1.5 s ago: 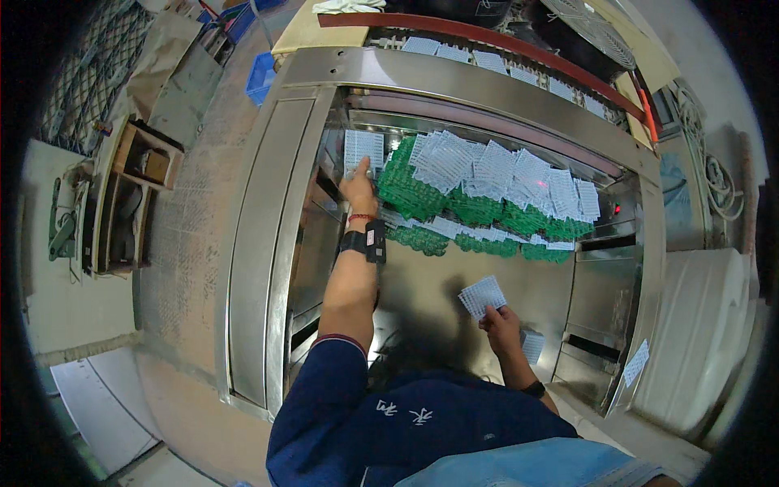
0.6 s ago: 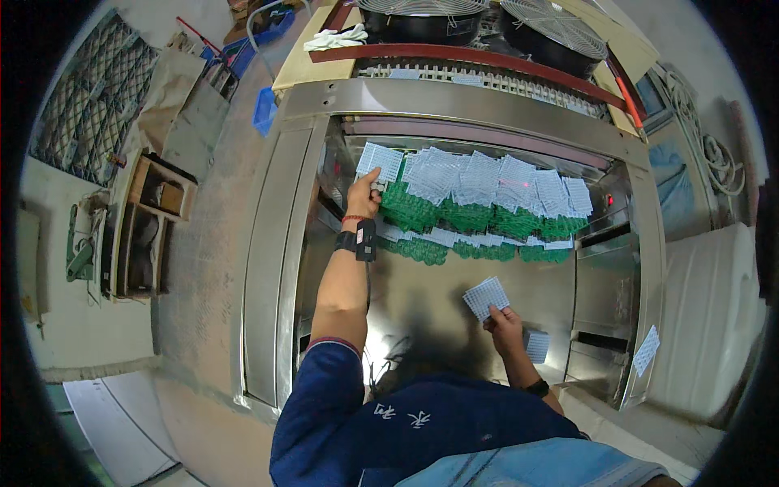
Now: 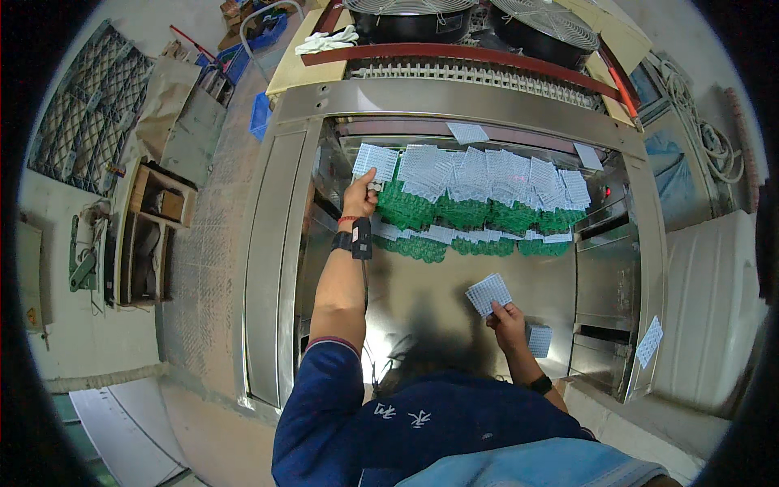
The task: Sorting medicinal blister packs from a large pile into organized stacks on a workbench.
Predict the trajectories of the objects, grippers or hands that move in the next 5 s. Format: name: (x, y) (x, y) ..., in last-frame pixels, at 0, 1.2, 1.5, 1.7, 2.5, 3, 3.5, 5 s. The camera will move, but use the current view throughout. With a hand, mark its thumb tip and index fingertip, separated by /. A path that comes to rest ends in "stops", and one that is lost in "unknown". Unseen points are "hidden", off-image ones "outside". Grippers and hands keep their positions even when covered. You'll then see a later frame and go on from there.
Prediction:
stack of pale blue blister packs: (489, 295) (490, 290) (496, 292) (502, 271) (482, 251) (485, 252) (561, 316) (606, 191)
pale blue blister pack: (376, 162) (409, 154) (416, 164) (426, 173) (463, 242) hidden hidden hidden
white blister pack with round cells: (375, 186) (400, 184) (407, 189) (410, 198) (421, 227) (428, 246) (581, 263) (648, 319)
left hand: (374, 173)/(369, 177) (404, 172)/(400, 174) (408, 179)/(405, 183) (413, 190)/(410, 193) (455, 266)/(455, 271) (434, 260)/(436, 263) (624, 307)/(623, 296) (439, 153)/(418, 148)
right hand: (495, 305)/(493, 309) (497, 301)/(496, 306) (502, 301)/(501, 307) (509, 283)/(507, 289) (485, 261)/(483, 249) (497, 266)/(490, 255) (572, 301)/(562, 288) (607, 196)/(604, 189)

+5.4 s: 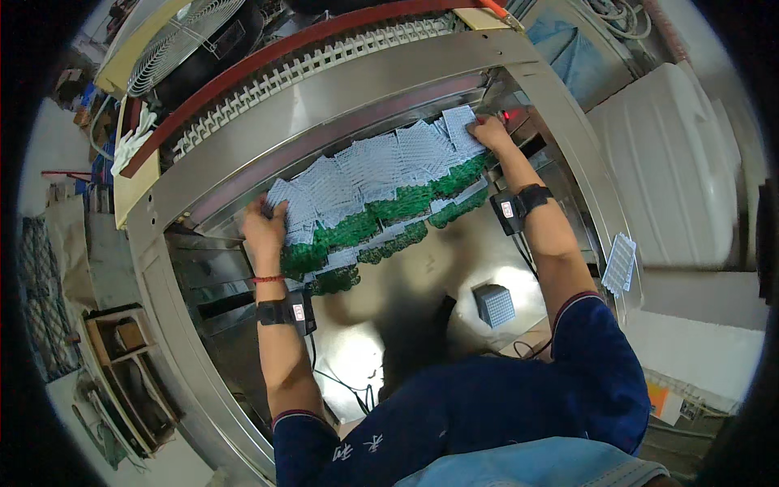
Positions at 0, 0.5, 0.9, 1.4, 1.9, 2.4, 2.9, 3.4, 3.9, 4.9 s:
stack of pale blue blister packs: (460, 127) (439, 134) (447, 127) (452, 131) (441, 136) (428, 139) (426, 143) (508, 227) (495, 276) (410, 400)
left hand: (283, 208)/(263, 202) (417, 186)/(409, 156) (423, 192)/(419, 155) (422, 198)/(421, 161) (419, 196)/(420, 161) (403, 193)/(382, 148) (403, 202)/(380, 154) (410, 210)/(391, 167) (421, 330)/(393, 302) (412, 391)/(379, 372)
right hand: (465, 130)/(474, 123) (438, 140)/(465, 122) (444, 131)/(458, 124) (447, 132)/(452, 124) (440, 135)/(443, 133) (424, 138)/(454, 130) (421, 147)/(438, 142) (509, 241)/(517, 205) (491, 286)/(500, 248) (416, 390)/(406, 354)

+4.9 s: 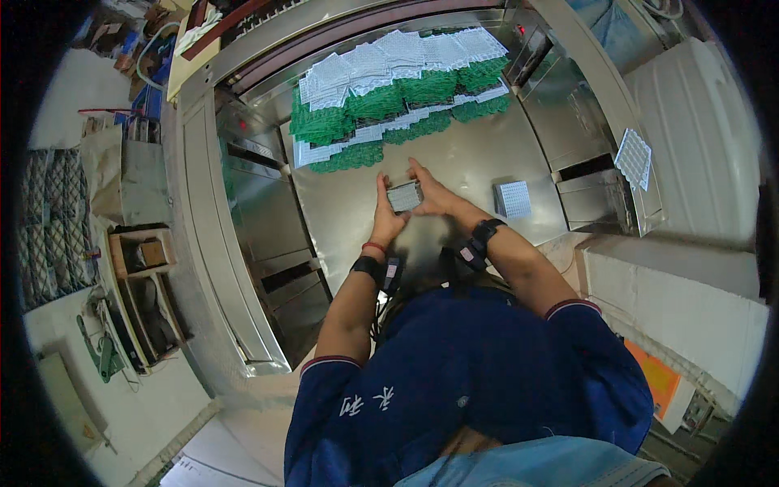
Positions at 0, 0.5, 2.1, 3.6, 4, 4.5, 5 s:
stack of pale blue blister packs: (404, 196) (409, 198) (518, 184) stops
left hand: (410, 214)/(380, 175) (406, 215)/(390, 180) (399, 113)/(393, 103) (369, 98)/(368, 96) (372, 108)/(372, 103) (379, 104)/(378, 99) (382, 52)/(376, 26)
right hand: (414, 213)/(410, 163) (416, 220)/(415, 176) (502, 74)/(507, 75) (422, 30)/(443, 28) (421, 30)/(446, 28) (422, 28)/(447, 27) (447, 30)/(463, 28)

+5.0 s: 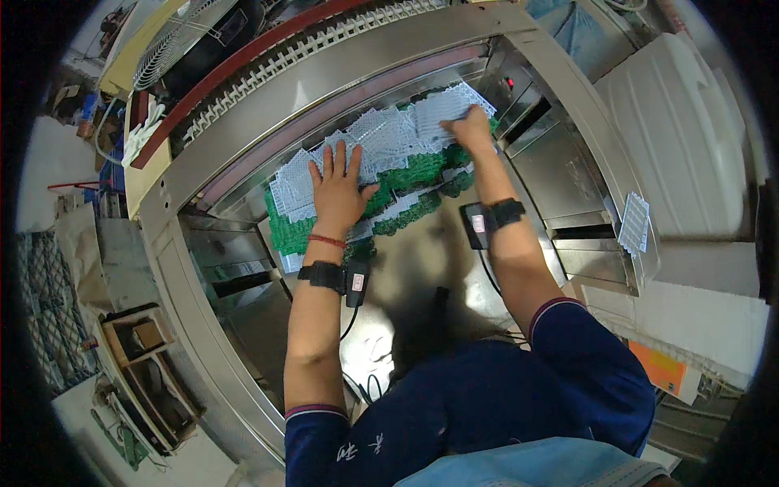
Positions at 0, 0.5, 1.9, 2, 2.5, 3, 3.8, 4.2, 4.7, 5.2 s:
stack of pale blue blister packs: (438, 117) (384, 126) (440, 183) (428, 225) (428, 259) (411, 283) (435, 284) stops
left hand: (372, 186)/(357, 150) (360, 182)/(333, 143) (359, 203)/(333, 158) (362, 209)/(338, 162) (402, 291)/(368, 266) (420, 311)/(399, 284) (417, 304)/(399, 293) (286, 226)/(269, 228) (306, 195)/(274, 204) (305, 194)/(272, 200)
right hand: (441, 124)/(458, 115) (375, 136)/(402, 124) (438, 207)/(455, 160) (438, 249)/(435, 208) (441, 274)/(440, 252) (420, 317)/(419, 275) (446, 310)/(450, 293) (417, 195)/(429, 181) (381, 173)/(403, 143) (392, 169)/(411, 142)

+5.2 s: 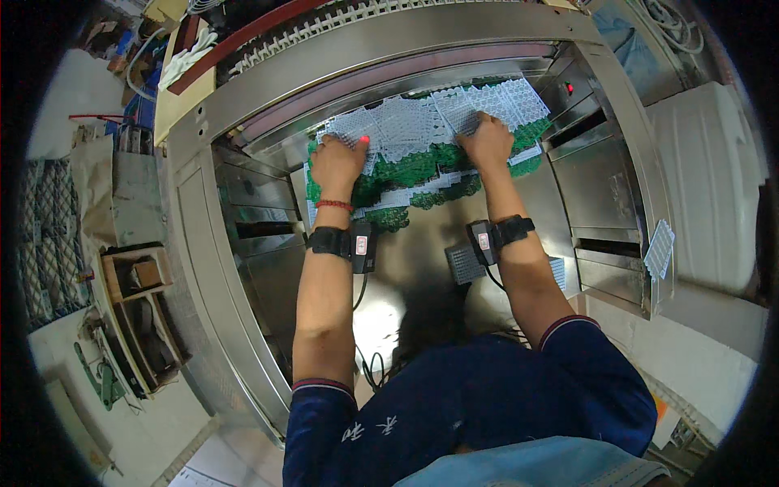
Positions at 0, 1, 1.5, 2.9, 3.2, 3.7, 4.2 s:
stack of pale blue blister packs: (460, 114) (412, 123) (412, 123) (492, 210) (490, 219) (492, 220) (472, 226)
left hand: (367, 144)/(327, 145) (367, 143)/(333, 145) (369, 144)/(332, 139) (379, 175)/(336, 157) (374, 241)/(346, 227) (391, 256)/(372, 241) (403, 268)/(383, 245)
right hand: (460, 141)/(483, 120) (398, 120)/(430, 115) (399, 122)/(415, 117) (500, 218)/(508, 201) (509, 226)/(509, 215) (494, 237)/(513, 219) (476, 236)/(490, 219)

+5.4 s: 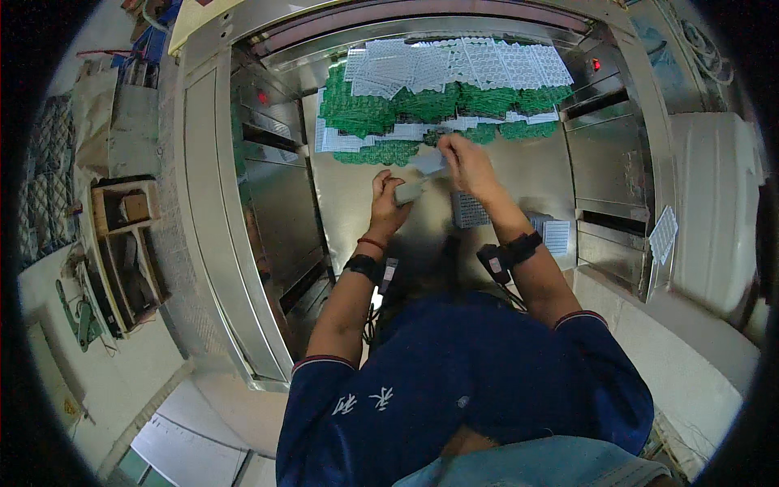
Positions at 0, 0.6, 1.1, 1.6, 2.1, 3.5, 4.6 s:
stack of pale blue blister packs: (410, 190) (408, 186) (415, 184) (489, 207) stops
loose bunch of pale blue blister packs: hidden hidden hidden hidden hidden (451, 69) (501, 77)
left hand: (411, 205)/(402, 183) (415, 201)/(395, 164) (420, 200)/(412, 174) (436, 159)/(416, 129) (400, 45)/(354, 47) (358, 53)/(357, 58) (431, 80)/(394, 57)
right hand: (445, 159)/(442, 156) (413, 168)/(418, 158) (420, 201)/(406, 176) (495, 211)/(494, 202) (456, 83)/(468, 70) (463, 74)/(458, 70) (506, 87)/(508, 81)

